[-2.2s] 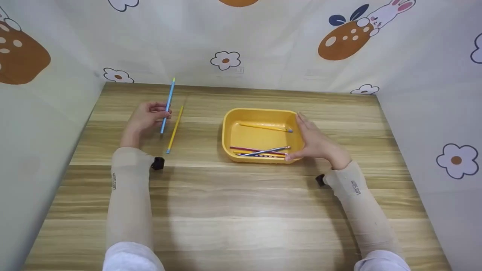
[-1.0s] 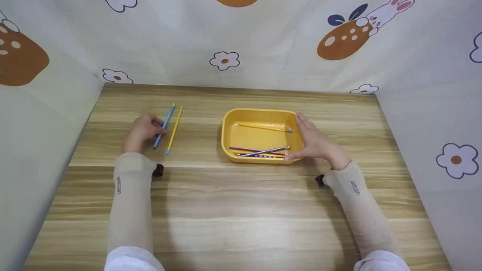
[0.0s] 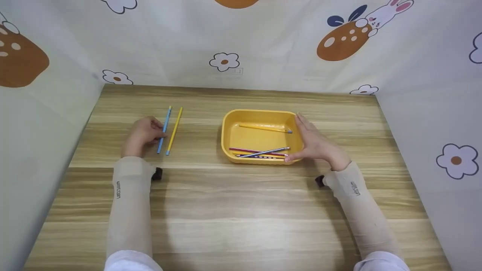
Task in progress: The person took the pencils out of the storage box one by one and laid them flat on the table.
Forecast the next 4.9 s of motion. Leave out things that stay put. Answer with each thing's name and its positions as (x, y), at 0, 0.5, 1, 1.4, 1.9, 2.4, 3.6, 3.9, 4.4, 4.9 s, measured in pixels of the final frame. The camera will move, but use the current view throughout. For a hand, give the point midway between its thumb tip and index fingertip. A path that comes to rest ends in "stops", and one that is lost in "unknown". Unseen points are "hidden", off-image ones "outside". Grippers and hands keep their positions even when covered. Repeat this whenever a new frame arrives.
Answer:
left hand: (162, 134) (163, 125) (169, 115) (180, 110) (195, 105) (216, 103) (264, 116) (269, 127) (266, 147) (264, 155)

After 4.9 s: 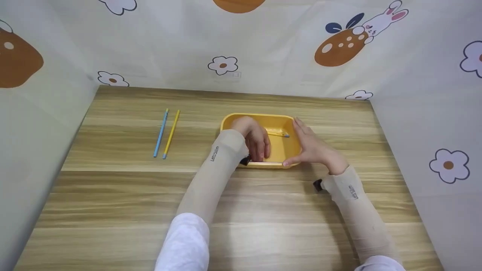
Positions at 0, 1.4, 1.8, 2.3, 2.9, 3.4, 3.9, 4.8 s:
blue and silver patterned pencil: hidden (265, 146) (263, 141) (260, 132) (250, 121) (239, 114) (225, 111) (190, 115)
left hand: (262, 159) (264, 150) (263, 143) (262, 133) (252, 120) (239, 113) (225, 110) (190, 111)

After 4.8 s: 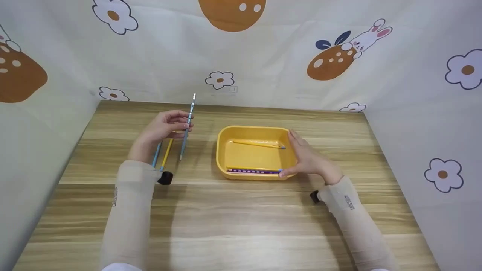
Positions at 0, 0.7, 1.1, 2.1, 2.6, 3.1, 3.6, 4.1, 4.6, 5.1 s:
blue and silver patterned pencil: (188, 127) (162, 131) (154, 134) (148, 138) (147, 143) (150, 144) (150, 144) (150, 145) (154, 146) (156, 147)
left hand: (188, 124) (162, 127) (153, 129) (146, 135) (146, 142) (148, 145) (148, 147) (148, 148) (149, 144) (150, 137)

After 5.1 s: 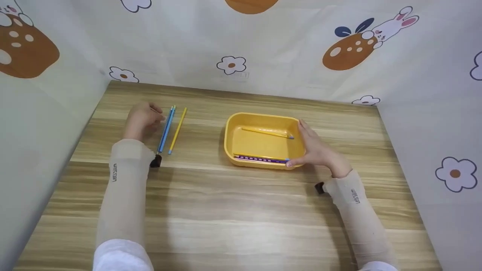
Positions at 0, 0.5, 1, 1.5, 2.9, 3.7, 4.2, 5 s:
left hand: (159, 119) (171, 114) (189, 107) (208, 106) (254, 112) (270, 120) (266, 131) (254, 152)

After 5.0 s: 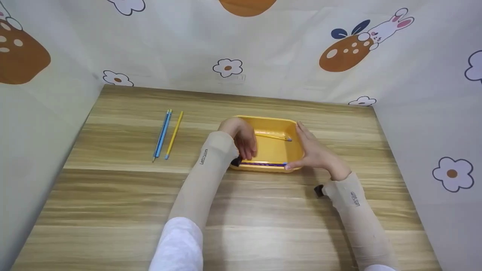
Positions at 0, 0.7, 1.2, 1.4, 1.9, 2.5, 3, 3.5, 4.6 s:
red striped pencil: (261, 164) (261, 164) (262, 165) (262, 165) (266, 163) (271, 152) (269, 150) (266, 143) (261, 115)
left hand: (252, 155) (256, 164) (258, 165) (260, 165) (262, 165) (264, 158) (261, 156) (260, 149) (256, 124)

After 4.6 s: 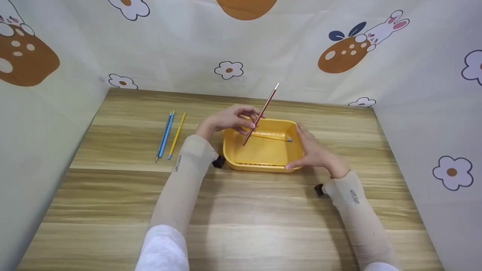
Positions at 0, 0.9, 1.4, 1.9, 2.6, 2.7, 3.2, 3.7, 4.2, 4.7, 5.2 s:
red striped pencil: (261, 114) (240, 98) (223, 94) (202, 94) (170, 99) (167, 101) (155, 113) (152, 128) (153, 134) stops
left hand: (257, 124) (239, 108) (222, 104) (201, 103) (169, 108) (166, 109) (153, 120) (149, 134) stops

